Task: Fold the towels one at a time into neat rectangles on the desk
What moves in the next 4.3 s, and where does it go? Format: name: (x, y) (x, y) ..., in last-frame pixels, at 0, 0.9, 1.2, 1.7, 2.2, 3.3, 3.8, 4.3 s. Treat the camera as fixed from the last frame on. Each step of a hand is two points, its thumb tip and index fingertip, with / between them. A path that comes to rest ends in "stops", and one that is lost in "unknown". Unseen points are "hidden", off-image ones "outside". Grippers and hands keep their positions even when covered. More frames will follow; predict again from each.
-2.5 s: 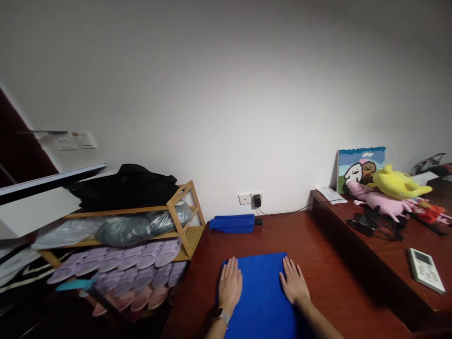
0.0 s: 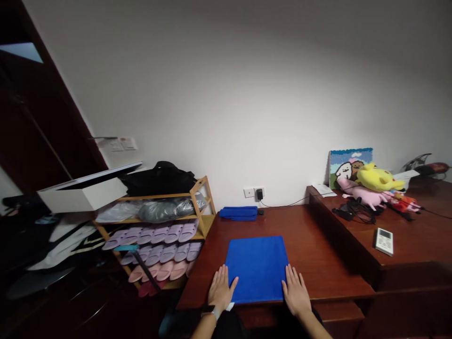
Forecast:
left hand: (237, 279)/(227, 267) (234, 279)/(227, 266) (235, 280)/(227, 266) (232, 279)/(226, 267) (279, 264)/(275, 252) (240, 261)/(233, 251) (269, 250)/(266, 240) (243, 247)/(237, 239)
right hand: (282, 282)/(286, 268) (282, 282)/(284, 269) (278, 260)/(281, 250) (279, 261)/(281, 251) (280, 263)/(282, 252) (276, 248)/(280, 240) stops

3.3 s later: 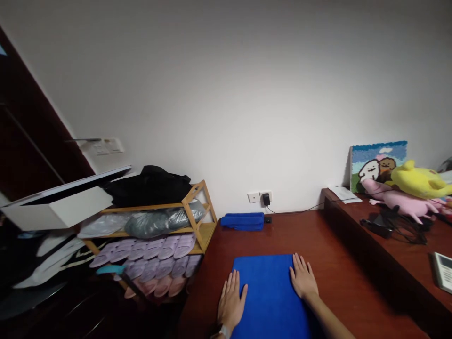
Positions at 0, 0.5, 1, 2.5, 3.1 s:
left hand: (246, 286)/(238, 271) (282, 272)/(278, 257) (250, 265)/(243, 254) (250, 266)/(241, 256) (299, 277)/(294, 263)

